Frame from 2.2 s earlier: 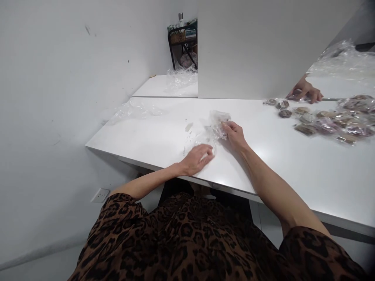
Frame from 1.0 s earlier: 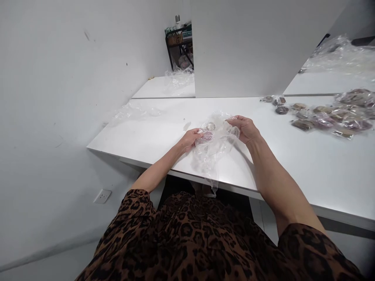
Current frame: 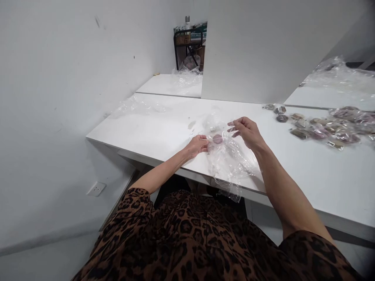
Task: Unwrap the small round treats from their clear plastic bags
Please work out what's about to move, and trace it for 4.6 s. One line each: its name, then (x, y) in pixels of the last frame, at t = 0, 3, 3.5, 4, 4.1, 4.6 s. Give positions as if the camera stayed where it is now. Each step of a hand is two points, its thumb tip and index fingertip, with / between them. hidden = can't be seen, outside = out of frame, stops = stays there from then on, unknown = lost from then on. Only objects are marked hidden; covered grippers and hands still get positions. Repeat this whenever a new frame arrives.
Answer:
clear plastic bag: (226, 158) (134, 81) (137, 97) (141, 99) stops
purple round treat: (217, 139) (231, 144) (231, 145) hidden hidden hidden
left hand: (211, 141)/(206, 138) (136, 82)/(138, 83) (154, 96)/(154, 101) (171, 110)/(164, 105) (175, 112)/(168, 105) (184, 114)/(182, 106)
right hand: (231, 121)/(234, 125) (238, 131)/(243, 130) (227, 149)/(227, 143) (215, 137)/(214, 131) (223, 138)/(219, 133) (300, 109)/(310, 105)

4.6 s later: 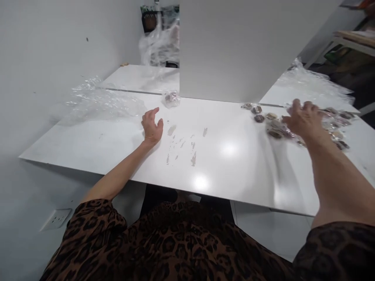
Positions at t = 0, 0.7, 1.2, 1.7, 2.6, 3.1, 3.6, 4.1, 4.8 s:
clear plastic bag: (171, 99) (175, 102) (208, 132) (202, 134) (212, 143) (209, 155) (210, 151) (196, 153) (194, 143)
purple round treat: (171, 98) hidden hidden hidden (210, 140) (217, 141) (216, 138) (205, 137) hidden
brown round treat: hidden hidden hidden hidden hidden (210, 151) (212, 148) (210, 142) (206, 133)
left hand: (162, 119)/(159, 109) (173, 108)/(171, 99) (203, 132)/(200, 136) (198, 134)/(195, 123) (203, 139)/(199, 134) (197, 163)/(199, 169) (201, 133)/(201, 136) (187, 121)/(189, 131) (173, 122)/(177, 118)
right hand: (276, 112)/(284, 108) (233, 142)/(229, 134) (213, 133)/(215, 120) (215, 129)/(215, 126) (226, 124)/(228, 132) (233, 120)/(231, 131) (237, 119)/(234, 128) (216, 134)/(217, 133) (217, 137)/(222, 131)

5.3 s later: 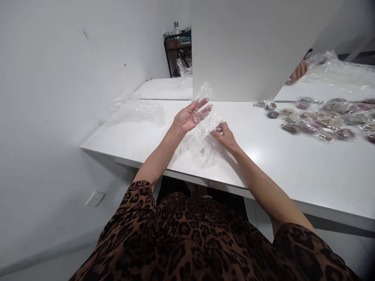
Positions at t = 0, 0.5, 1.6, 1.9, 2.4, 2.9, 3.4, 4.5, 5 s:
clear plastic bag: (201, 133) (198, 141) (189, 147) (190, 144) (178, 101) (184, 145) (192, 156) (174, 152) (130, 81)
purple round treat: hidden (205, 132) (237, 135) (249, 135) hidden hidden hidden hidden hidden
brown round treat: (219, 129) (226, 136) (223, 140) (229, 139) (243, 136) (269, 131) stops
left hand: (194, 101)/(202, 96) (172, 119)/(176, 117) (155, 130)/(158, 128) (151, 124)/(153, 121) (116, 62)/(126, 41) (140, 121)/(146, 117) (145, 132)/(150, 129) (169, 146)/(166, 148) (135, 87)/(132, 87)
right hand: (209, 130)/(215, 125) (234, 129)/(236, 121) (218, 147)/(215, 143) (245, 134)/(244, 130) unknown

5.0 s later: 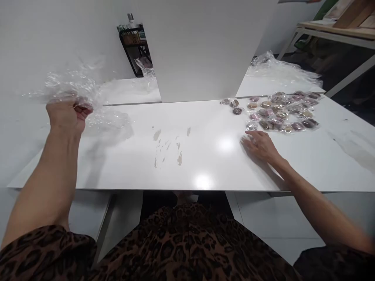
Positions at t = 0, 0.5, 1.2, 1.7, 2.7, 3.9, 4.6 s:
clear plastic bag: (73, 87) (87, 106) (88, 120) (88, 120) hidden (79, 126) (79, 126)
bunch of small dark wrapped treats: (233, 105) (233, 105) (236, 105) (247, 102) hidden hidden hidden
clear plastic bag: hidden hidden hidden hidden (143, 107) (185, 140) (207, 138)
dark brown round treat: hidden hidden hidden hidden (145, 107) hidden (206, 139)
left hand: (79, 96)/(73, 97) (85, 108)/(86, 106) (124, 144)/(124, 138) (140, 123)/(120, 105) unknown
right hand: (244, 140)/(243, 133) (257, 118)/(260, 114) (224, 107)/(225, 105) (244, 120)/(243, 110) (190, 158)/(180, 152) (187, 144)/(189, 131) (221, 125)/(223, 125)

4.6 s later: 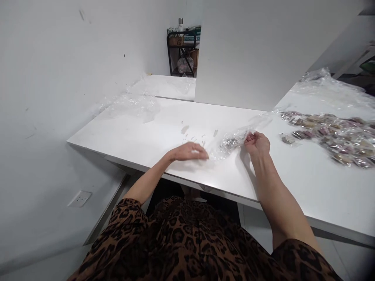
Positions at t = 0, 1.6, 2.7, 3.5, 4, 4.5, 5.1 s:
clear plastic bag: (233, 142) (215, 113) hidden (181, 145) (181, 144) (186, 145) (177, 144)
dark brown round treat: (230, 144) (228, 139) (242, 145) (235, 152) (293, 133) hidden hidden
left hand: (207, 152)/(208, 156) (212, 56)/(219, 66) unknown
right hand: (253, 133)/(255, 133) (258, 125)/(258, 128) (252, 125)/(253, 127) (230, 156)/(231, 150) (278, 135)/(286, 134) unknown

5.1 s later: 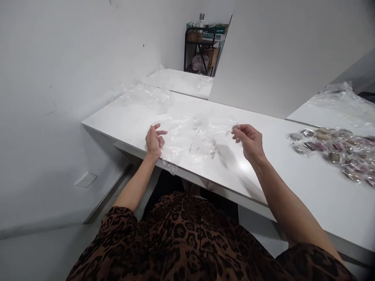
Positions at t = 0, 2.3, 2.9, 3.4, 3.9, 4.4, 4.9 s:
clear plastic bag: (193, 137) (183, 76) (170, 83) stops
clear plastic bag: hidden hidden hidden (226, 86) (226, 86) (226, 96) (249, 132)
left hand: (154, 122)/(162, 126) (185, 91)/(179, 83) (184, 143)/(184, 137) (180, 144)/(179, 140) (205, 111)/(204, 103) (207, 96)/(206, 99) (224, 122)/(218, 129)
right hand: (232, 130)/(232, 130) (204, 143)/(201, 144) (314, 151)/(326, 147) (330, 147)/(355, 149) (238, 142)/(240, 133) (233, 141)/(231, 134) (235, 128)/(232, 127)

